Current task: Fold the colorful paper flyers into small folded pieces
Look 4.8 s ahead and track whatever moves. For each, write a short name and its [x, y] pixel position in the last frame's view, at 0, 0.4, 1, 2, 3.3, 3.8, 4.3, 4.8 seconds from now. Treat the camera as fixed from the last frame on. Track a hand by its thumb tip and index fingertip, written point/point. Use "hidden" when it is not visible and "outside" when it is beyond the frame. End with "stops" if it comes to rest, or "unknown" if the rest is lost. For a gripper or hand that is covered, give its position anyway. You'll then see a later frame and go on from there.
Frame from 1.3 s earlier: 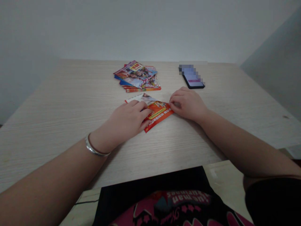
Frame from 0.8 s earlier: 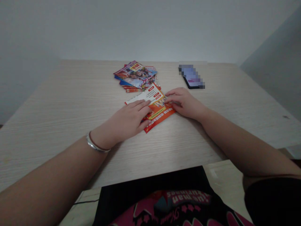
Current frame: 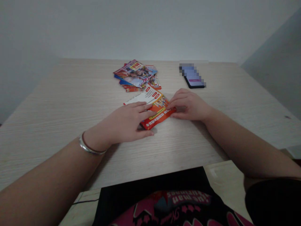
orange, white and blue paper flyer: [150, 105] [150, 107] [150, 105] [146, 105] [146, 103] [145, 100] stops
left hand: [155, 132]/[156, 113] [151, 120]/[152, 119] unknown
right hand: [169, 116]/[166, 111] [169, 117]/[167, 113] [170, 113]/[171, 115] [161, 114]/[154, 111] [162, 111]/[160, 111] [162, 108]/[158, 107] [164, 108]/[162, 109] [165, 107]/[163, 108]

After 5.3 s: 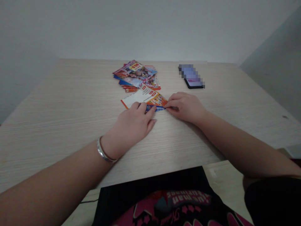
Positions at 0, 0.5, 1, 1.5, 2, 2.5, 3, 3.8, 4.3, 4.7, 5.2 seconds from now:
left hand: [154, 120]/[153, 109] [156, 120]/[158, 108] [155, 120]/[156, 109] [155, 121]/[158, 108] [155, 121]/[158, 108] [155, 120]/[158, 109] [155, 120]/[158, 109] [155, 120]/[160, 109] [155, 120]/[159, 109] [156, 120]/[160, 109] [159, 124]/[159, 110]
right hand: [167, 108]/[164, 108] [168, 107]/[164, 107] [171, 107]/[165, 108] [171, 107]/[166, 109] [171, 107]/[167, 108] [173, 107]/[170, 109] [179, 106]/[176, 108] [175, 108]/[170, 110] [174, 109]/[170, 110] [168, 110]/[164, 111] [174, 111]/[170, 112]

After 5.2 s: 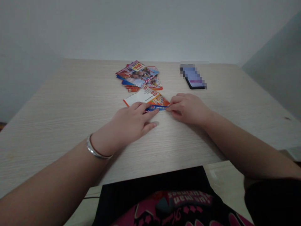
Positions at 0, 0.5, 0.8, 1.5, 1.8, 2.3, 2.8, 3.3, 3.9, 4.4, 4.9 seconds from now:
orange, white and blue paper flyer: [148, 102] [150, 103] [149, 102] [149, 104] [148, 104] [147, 102] [147, 103] [147, 103] [146, 101] [146, 101] [141, 99]
left hand: [156, 124]/[157, 111] [146, 126]/[149, 114] [145, 126]/[150, 113] [139, 123]/[141, 120] [143, 116]/[139, 117] [148, 114]/[148, 113] [156, 112]/[150, 112] [155, 110]/[150, 113] [150, 108]/[144, 112] [150, 108]/[145, 109] [153, 111]/[153, 112]
right hand: [171, 111]/[168, 112] [173, 111]/[170, 113] [171, 110]/[167, 110] [172, 111]/[169, 113] [169, 112]/[168, 114] [164, 112]/[160, 110] [161, 110]/[159, 111] [162, 110]/[163, 112] [169, 108]/[169, 108] [169, 105]/[168, 104] [160, 110]/[161, 113]

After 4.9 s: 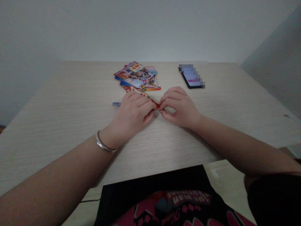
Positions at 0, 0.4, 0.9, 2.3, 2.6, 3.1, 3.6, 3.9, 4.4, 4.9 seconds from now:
orange, white and blue paper flyer: [142, 99] [145, 99] [149, 100] [153, 102] [153, 102] [152, 108] [152, 109] [153, 109] [156, 109] [155, 106]
left hand: [154, 110]/[153, 111] [149, 111]/[149, 112] [147, 111]/[147, 112] [135, 112]/[136, 113] [133, 111]/[134, 113] [142, 114]/[142, 112] [141, 115]/[141, 101] [143, 114]/[150, 107] [148, 115]/[150, 93] [150, 117]/[155, 104]
right hand: [160, 109]/[161, 112] [164, 109]/[164, 112] [172, 109]/[173, 110] [177, 111]/[178, 111] [179, 109]/[181, 110] [175, 114]/[168, 105] [172, 114]/[165, 112] [173, 112]/[166, 110] [177, 103]/[177, 105] [173, 101]/[170, 104]

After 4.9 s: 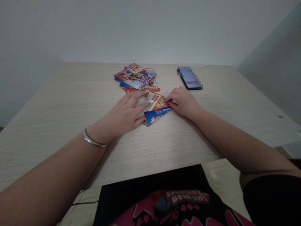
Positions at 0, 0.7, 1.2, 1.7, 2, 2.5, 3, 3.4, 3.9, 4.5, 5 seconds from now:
orange, white and blue paper flyer: [150, 107] [147, 112] [151, 110] [151, 111] [152, 110] [152, 114] [153, 113] [153, 114] [158, 111] [160, 110] [155, 113]
left hand: [145, 117]/[150, 105] [140, 113]/[147, 108] [141, 114]/[143, 106] [137, 120]/[139, 99] [136, 117]/[139, 99] [140, 123]/[141, 111] [137, 117]/[144, 110] [141, 123]/[143, 110] [144, 120]/[147, 113] [144, 113]/[147, 111] [142, 112]/[144, 106]
right hand: [168, 103]/[166, 105] [168, 111]/[163, 110] [168, 116]/[165, 105] [171, 118]/[162, 108] [173, 115]/[166, 113] [170, 116]/[165, 113] [169, 119]/[166, 112] [169, 130]/[159, 114] [165, 123]/[155, 119] [161, 121]/[156, 120] [158, 128]/[152, 129]

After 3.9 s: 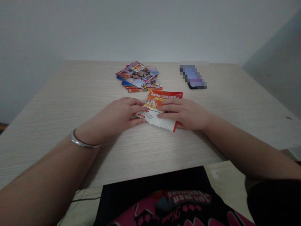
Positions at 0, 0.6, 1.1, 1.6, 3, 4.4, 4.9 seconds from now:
orange, white and blue paper flyer: [160, 110] [162, 108] [158, 112] [158, 107] [162, 103] [164, 101] [161, 102]
left hand: [146, 119]/[149, 111] [146, 111]/[149, 109] [144, 110]/[145, 104] [143, 112]/[147, 96] [145, 119]/[148, 116] [151, 130]/[155, 115] [151, 127]/[155, 113]
right hand: [168, 122]/[157, 118] [164, 121]/[158, 119] [160, 128]/[154, 129] [162, 121]/[159, 120] [170, 110]/[174, 114] [166, 108]/[170, 110] [165, 107]/[168, 108]

